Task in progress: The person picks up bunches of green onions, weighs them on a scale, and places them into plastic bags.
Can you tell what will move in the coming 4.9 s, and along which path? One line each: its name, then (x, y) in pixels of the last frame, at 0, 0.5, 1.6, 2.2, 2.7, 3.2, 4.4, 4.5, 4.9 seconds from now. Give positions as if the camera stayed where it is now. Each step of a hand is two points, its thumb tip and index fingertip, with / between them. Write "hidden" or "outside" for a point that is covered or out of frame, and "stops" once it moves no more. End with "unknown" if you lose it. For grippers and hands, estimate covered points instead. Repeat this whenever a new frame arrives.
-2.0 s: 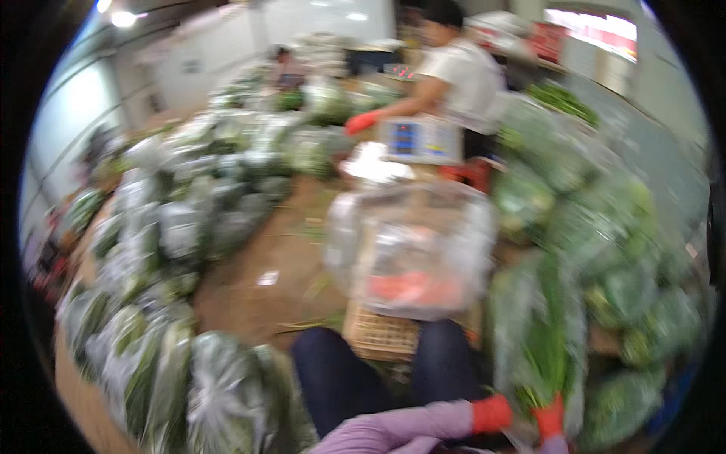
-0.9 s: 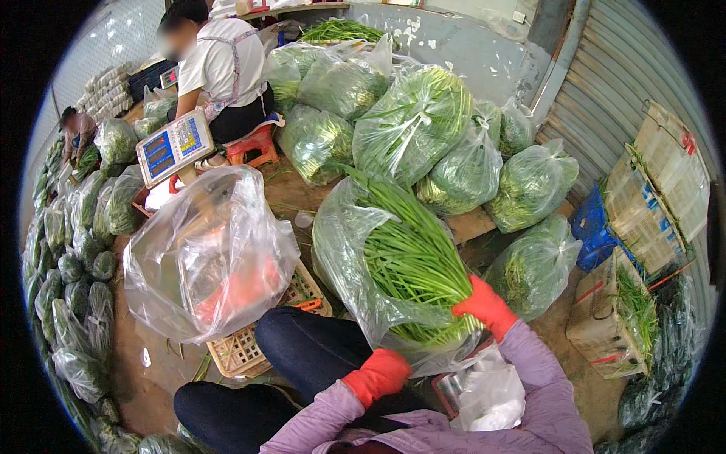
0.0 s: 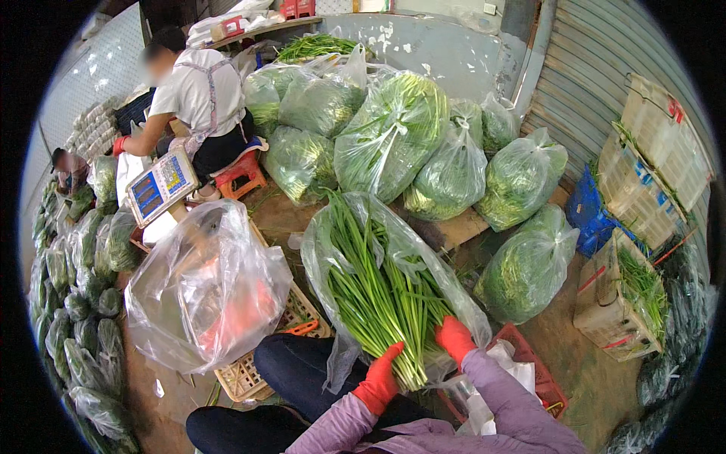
clear plastic bag: (208, 286) (208, 286) (208, 286) (208, 286) (208, 286) (211, 279) (189, 282) stops
bunch of green onions: (374, 295) (371, 298) (358, 267) (400, 286) (339, 177) (147, 327) (200, 291) stops
left hand: (396, 345)/(408, 345) (391, 348)/(410, 343) (350, 386)/(387, 373) (419, 387)/(390, 339) (255, 378)/(248, 359) (119, 314)/(115, 312) (394, 372)/(391, 374) (394, 375)/(389, 376) (397, 378)/(392, 379)
right hand: (437, 327)/(446, 321) (395, 347)/(408, 328) (425, 345)/(432, 317) (404, 349)/(384, 338) (348, 301)/(284, 235) (203, 301)/(195, 284) (453, 324)/(462, 316) (429, 338)/(448, 311) (410, 366)/(423, 317)

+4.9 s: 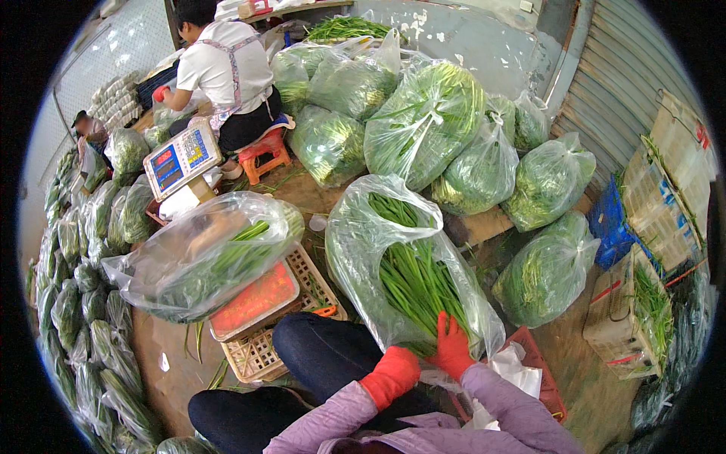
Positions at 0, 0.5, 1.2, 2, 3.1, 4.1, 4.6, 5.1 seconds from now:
clear plastic bag: (206, 257) (206, 257) (206, 257) (206, 257) (234, 250) (219, 275) (225, 271) (213, 265)
bunch of green onions: hidden (423, 266) (404, 295) (489, 269) (150, 329) (221, 287) (222, 271) (220, 284)
left hand: (411, 371)/(405, 371) (414, 373)/(408, 364) (447, 364)/(443, 334) (451, 355)/(442, 332) (151, 282)/(141, 265) (122, 318)/(124, 303) (138, 342)/(129, 293) (208, 333)/(200, 309)
right hand: (424, 359)/(444, 311) (454, 320)/(462, 281) (420, 353)/(425, 319) (517, 337)/(488, 330) (203, 265)/(162, 243) (268, 199)/(279, 191) (280, 207)/(276, 186) (315, 155)/(306, 158)

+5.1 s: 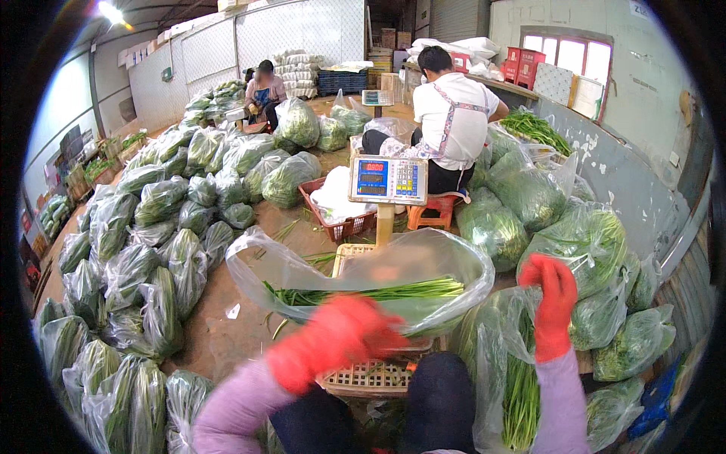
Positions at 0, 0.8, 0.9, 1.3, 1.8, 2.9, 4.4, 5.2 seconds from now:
large open bag of green onions: (505, 369) (505, 369) (512, 374) (513, 372) (520, 377) stops
bunch of green onions: hidden hidden hidden hidden (521, 378) (512, 385) (505, 373) (529, 378)
left hand: (393, 346)/(402, 324) (501, 445)/(516, 437) (481, 440)/(488, 433) (468, 441)/(467, 438) (503, 422)/(507, 427) (495, 422)/(502, 423) (479, 415)/(486, 420) (492, 422)/(505, 413)
right hand: (545, 266)/(535, 263) (519, 425)/(533, 419) (509, 427)/(539, 413) (525, 427)/(556, 405) (507, 427)/(530, 406) (525, 420)/(537, 415) (502, 407)/(491, 405) (501, 431)/(502, 431)

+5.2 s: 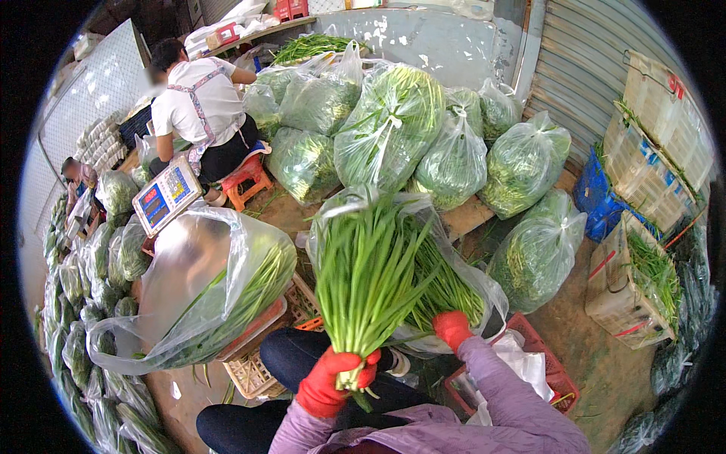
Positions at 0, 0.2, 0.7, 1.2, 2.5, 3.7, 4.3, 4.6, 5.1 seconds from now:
clear plastic bag: (202, 291) (202, 291) (202, 291) (202, 291) (202, 291) (202, 291) (202, 291) (213, 296) (194, 306)
bunch of green onions: (363, 289) (371, 227) (372, 276) (371, 281) (339, 280) (344, 283) (351, 260) (241, 312) (241, 312)
bunch of green onions: hidden hidden hidden hidden (401, 280) (409, 277) (335, 80) (66, 308) (179, 309)
left hand: (350, 360)/(371, 337) (312, 359)/(350, 324) (359, 331)/(377, 324) (405, 354)/(386, 325) (397, 339)/(408, 336) (406, 352)/(409, 347) (405, 328)/(387, 325) (198, 313)/(195, 311) (141, 352)/(127, 325)
right hand: (436, 328)/(439, 326) (436, 328)/(436, 328) (404, 313)/(398, 322) (408, 323)/(384, 324) (427, 320)/(412, 321) (428, 333)/(427, 326) (467, 230)/(449, 193) (166, 311)/(141, 279) (243, 255)/(227, 243)

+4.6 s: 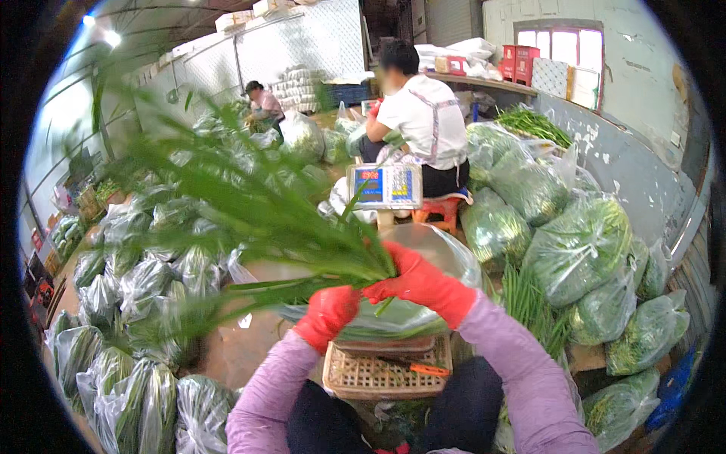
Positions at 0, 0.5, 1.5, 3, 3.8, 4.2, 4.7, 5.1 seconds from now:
clear plastic bag: (380, 297) (360, 294) (355, 295) (359, 301) (361, 306) stops
bunch of green onions: (267, 216) (352, 290) (337, 306) stops
small bunch of green onions: hidden hidden hidden (360, 268) (591, 289) (618, 353) (530, 350) (524, 345)
left hand: (360, 302)/(356, 298) (276, 290)/(280, 260) (254, 266)/(264, 249) (245, 296)/(264, 269) (502, 373)/(520, 370) (577, 398)/(577, 407) (535, 416)/(534, 414) (519, 404)/(518, 405)
right hand: (373, 296)/(363, 252) (432, 285)/(424, 266) (400, 294)/(392, 291) (424, 267)/(426, 247) (578, 325)/(566, 323) (563, 419)/(569, 402) (546, 396)/(532, 399) (526, 401)/(522, 397)

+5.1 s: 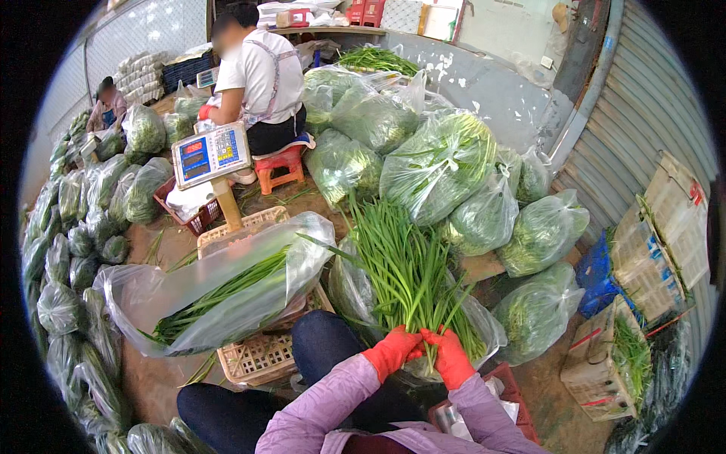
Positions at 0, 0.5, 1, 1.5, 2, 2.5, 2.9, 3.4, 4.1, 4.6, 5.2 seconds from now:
clear plastic bag: (216, 286) (216, 286) (216, 286) (201, 269) (225, 259) (217, 255) (240, 290) (245, 280) (242, 292) (222, 299) (253, 299)
bunch of green onions: (221, 295) (221, 295) (221, 295) (213, 294) (236, 281) (226, 278) (245, 304) (254, 294) (252, 307) (232, 310) (261, 304)
small bunch of green onions: (406, 272) (395, 264) (275, 120) (235, 262) hidden hidden hidden hidden hidden hidden hidden
left hand: (426, 332)/(427, 333) (405, 324)/(409, 309) (156, 315)/(106, 312) (83, 250)/(94, 234) (86, 238)/(96, 222) (99, 218)/(110, 202) (171, 273)/(191, 275) (209, 271)/(215, 263) (140, 263)/(162, 254) (213, 280)/(219, 263) (186, 291)/(173, 280)
right hand: (433, 327)/(428, 324) (439, 320)/(449, 304) (210, 259)/(205, 250) (290, 234)/(287, 228) (338, 152)/(322, 138) (245, 150)/(231, 140) (177, 206)/(159, 225) (200, 241)/(195, 234) (282, 252)/(266, 255) (232, 214)/(200, 233) (278, 285)/(277, 298)

